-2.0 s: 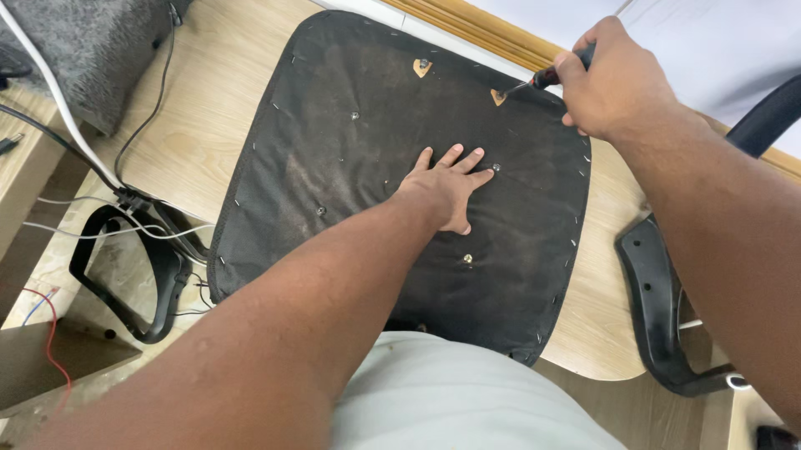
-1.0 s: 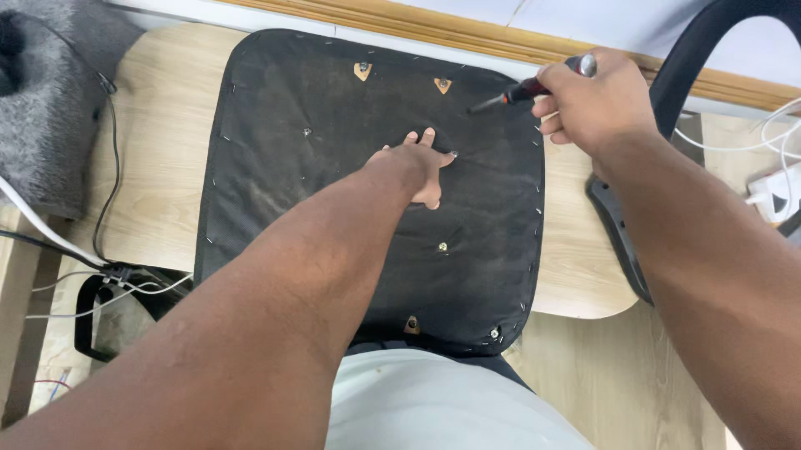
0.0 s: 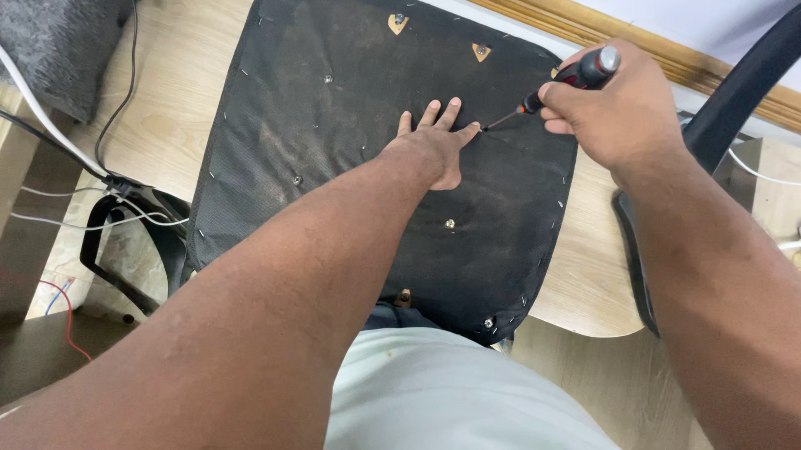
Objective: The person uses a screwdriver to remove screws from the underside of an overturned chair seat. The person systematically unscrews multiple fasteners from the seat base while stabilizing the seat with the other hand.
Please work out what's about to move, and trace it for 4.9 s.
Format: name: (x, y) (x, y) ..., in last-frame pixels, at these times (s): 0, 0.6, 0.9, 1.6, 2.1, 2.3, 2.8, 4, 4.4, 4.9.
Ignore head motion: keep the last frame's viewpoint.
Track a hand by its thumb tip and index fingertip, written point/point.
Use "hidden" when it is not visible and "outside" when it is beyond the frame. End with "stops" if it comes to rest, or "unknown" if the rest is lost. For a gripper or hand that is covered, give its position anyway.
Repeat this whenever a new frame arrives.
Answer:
black and red screwdriver: (551, 93) (550, 95) (546, 91) (533, 96) (526, 95) (524, 95) (531, 101) (510, 73) (512, 96) (514, 101)
right hand: (547, 91)/(562, 78) (550, 91)/(563, 79) (543, 89)/(558, 77) (543, 75)/(588, 72) (518, 95)/(552, 78) (522, 100)/(555, 76) (542, 69)/(551, 90) (523, 51)/(534, 17) (530, 80)/(529, 76) (527, 91)/(524, 86)

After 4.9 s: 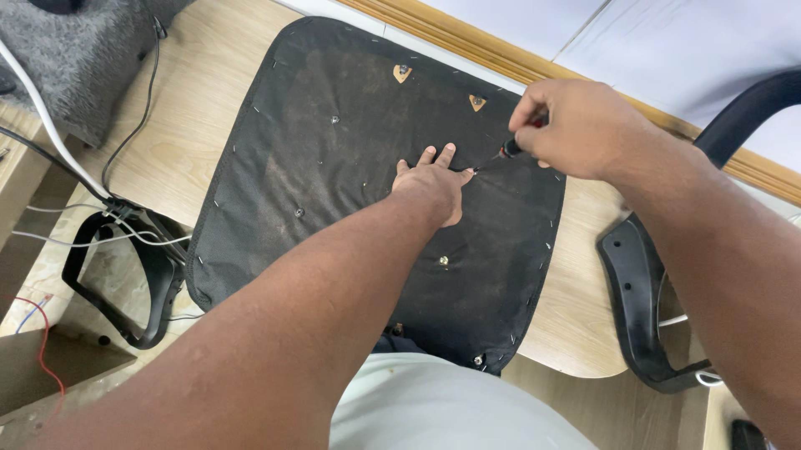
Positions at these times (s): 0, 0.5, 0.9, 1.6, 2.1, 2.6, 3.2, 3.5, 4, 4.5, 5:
black and red screwdriver: (514, 145) (510, 143) (523, 140) (521, 146) (542, 145) (483, 155) (527, 130) (527, 138) (522, 136) (519, 138) (518, 143)
right hand: (526, 137)/(524, 132) (511, 128)/(517, 124) (528, 113)/(566, 149) (547, 90)/(546, 83) (557, 111)/(581, 142) (491, 105)/(517, 85) (547, 100)/(563, 97) (542, 100)/(571, 115) (527, 112)/(548, 113) (523, 119)/(541, 118) (527, 149)/(531, 131)

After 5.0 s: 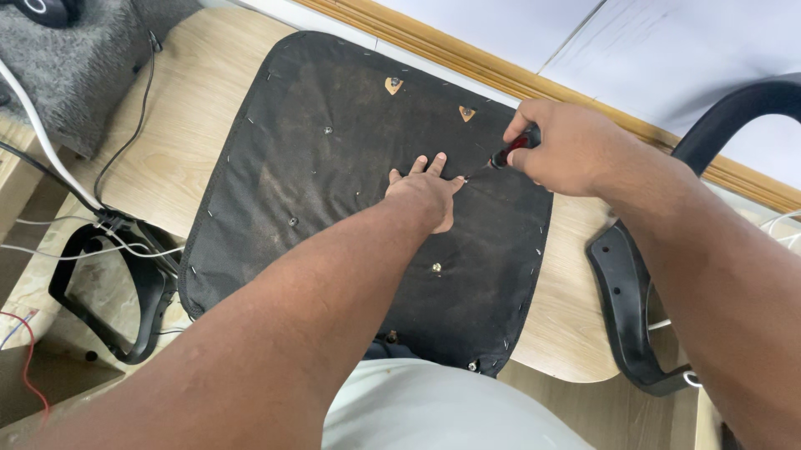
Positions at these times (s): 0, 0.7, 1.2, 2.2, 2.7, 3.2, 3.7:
black and red screwdriver: (506, 155) (515, 162) (506, 140) (510, 145) (530, 134) (549, 122) (541, 113)
left hand: (423, 213)/(462, 178) (423, 216)/(462, 178) (424, 216)/(462, 178) (457, 148)/(459, 144) (554, 90)/(550, 94) (556, 101)/(566, 99) (551, 125)/(549, 95)
right hand: (513, 160)/(518, 143) (529, 146)/(547, 148) (506, 118)/(523, 99) (518, 125)/(518, 108) (572, 68)/(523, 77) (579, 65)/(543, 88) (573, 77)/(533, 95)

